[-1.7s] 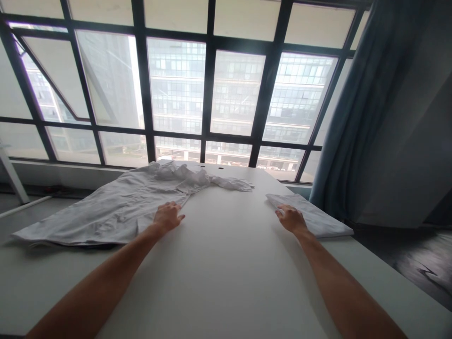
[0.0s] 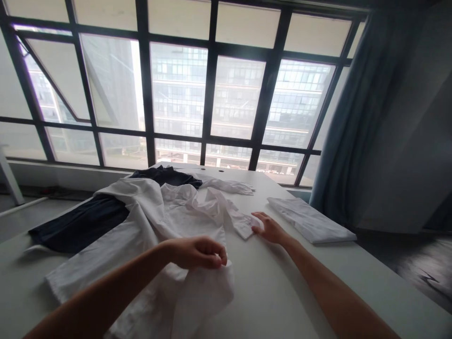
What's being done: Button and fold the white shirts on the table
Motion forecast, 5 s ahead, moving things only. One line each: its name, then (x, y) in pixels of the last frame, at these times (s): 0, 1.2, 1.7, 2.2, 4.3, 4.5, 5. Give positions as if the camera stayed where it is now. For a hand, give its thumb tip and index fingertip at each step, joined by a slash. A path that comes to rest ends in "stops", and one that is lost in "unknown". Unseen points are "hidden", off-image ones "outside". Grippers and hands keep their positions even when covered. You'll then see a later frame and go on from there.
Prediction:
white long-sleeved button-up shirt: (166, 247) (179, 258) (182, 260) (197, 260) (217, 268) stops
left hand: (225, 264)/(219, 268) (198, 225)/(198, 227) (198, 234)/(197, 236) (210, 227)/(210, 225) (194, 253)/(189, 257) (200, 246)/(204, 233) (209, 238)/(205, 239)
right hand: (253, 227)/(251, 214) (281, 200)/(292, 189) (238, 227)/(237, 213) (252, 215)/(256, 214) (266, 248)/(270, 240) (243, 238)/(244, 233) (227, 231)/(231, 232)

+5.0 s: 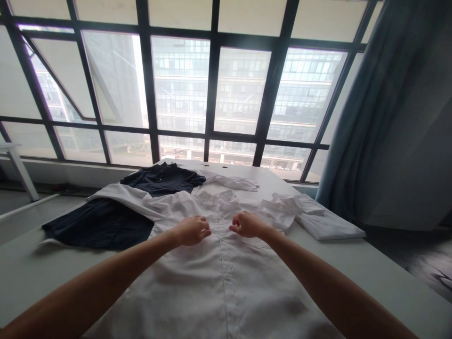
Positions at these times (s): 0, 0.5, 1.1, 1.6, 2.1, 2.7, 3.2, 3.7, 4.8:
white long-sleeved button-up shirt: (222, 262) (222, 256) (221, 255) (222, 261) (221, 261) (221, 260) (221, 262) (222, 272) (221, 267)
left hand: (212, 234)/(209, 236) (215, 218)/(216, 219) (224, 216)/(215, 219) (223, 215)/(215, 221) (227, 211)/(219, 221) (222, 215)/(215, 219) (218, 216)/(216, 212) (216, 220)/(216, 220) unknown

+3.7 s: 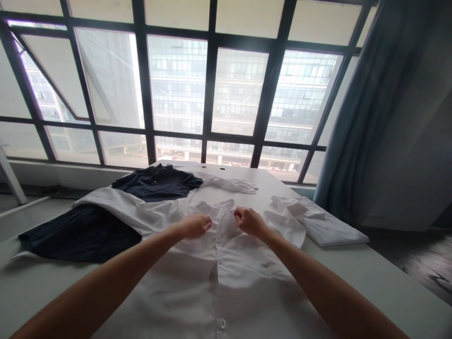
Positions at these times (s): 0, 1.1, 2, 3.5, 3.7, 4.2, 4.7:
white long-sleeved button-up shirt: (219, 285) (218, 280) (218, 285) (218, 285) (217, 282) (217, 277) (216, 274)
right hand: (236, 217)/(234, 219) (219, 219)/(217, 218) (217, 218)/(215, 218) (225, 215)/(223, 216) (236, 212)/(232, 214) (233, 210)/(238, 209) (239, 196)/(238, 196)

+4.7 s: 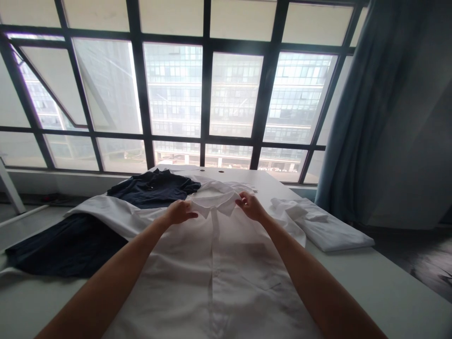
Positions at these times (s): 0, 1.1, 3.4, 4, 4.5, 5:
white long-sleeved button-up shirt: (214, 285) (217, 270) (219, 256) (219, 262) (219, 263) (221, 267)
left hand: (199, 214)/(193, 208) (184, 191)/(179, 190) (128, 194)/(128, 197) (200, 237)/(206, 243) (191, 225)/(188, 230) (176, 220)/(187, 217)
right hand: (236, 201)/(236, 201) (260, 197)/(263, 195) (233, 229)/(235, 219) (244, 220)/(239, 212) (237, 236)/(240, 241) (264, 266)/(256, 254)

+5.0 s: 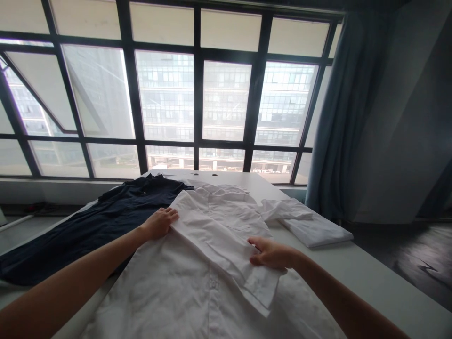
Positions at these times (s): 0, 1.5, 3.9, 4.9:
white long-sleeved button-up shirt: (212, 267) (210, 269) (200, 286) (208, 271)
left hand: (169, 223)/(179, 220) (196, 240)/(197, 228) (172, 209)/(182, 215) (170, 271)/(180, 259)
right hand: (252, 263)/(245, 252) (223, 298)/(212, 263) (217, 230)/(210, 224) (260, 221)/(255, 224)

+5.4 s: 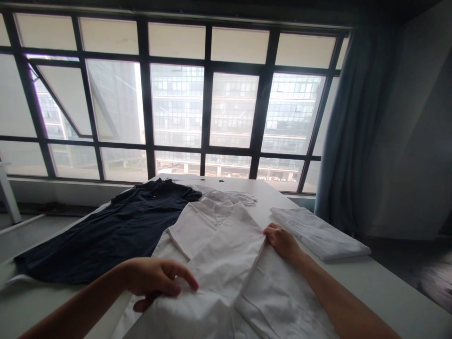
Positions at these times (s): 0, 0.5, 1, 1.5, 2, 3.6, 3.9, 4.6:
white long-sleeved button-up shirt: (224, 280) (223, 282) (222, 282) (222, 282) (222, 272) (222, 252) (219, 243) (224, 252)
left hand: (181, 300)/(195, 292) (171, 320)/(188, 321) (207, 282)/(210, 271) outside/(243, 337) (200, 228)/(199, 220) (193, 185)/(191, 185) (201, 184)/(195, 178) (206, 272)/(212, 250)
right hand: (270, 235)/(264, 236) (266, 240)/(258, 239) (251, 242)/(252, 238) (249, 246)/(253, 242) (242, 218)/(244, 213) (249, 189)/(249, 188) (238, 192)/(246, 184) (253, 231)/(255, 225)

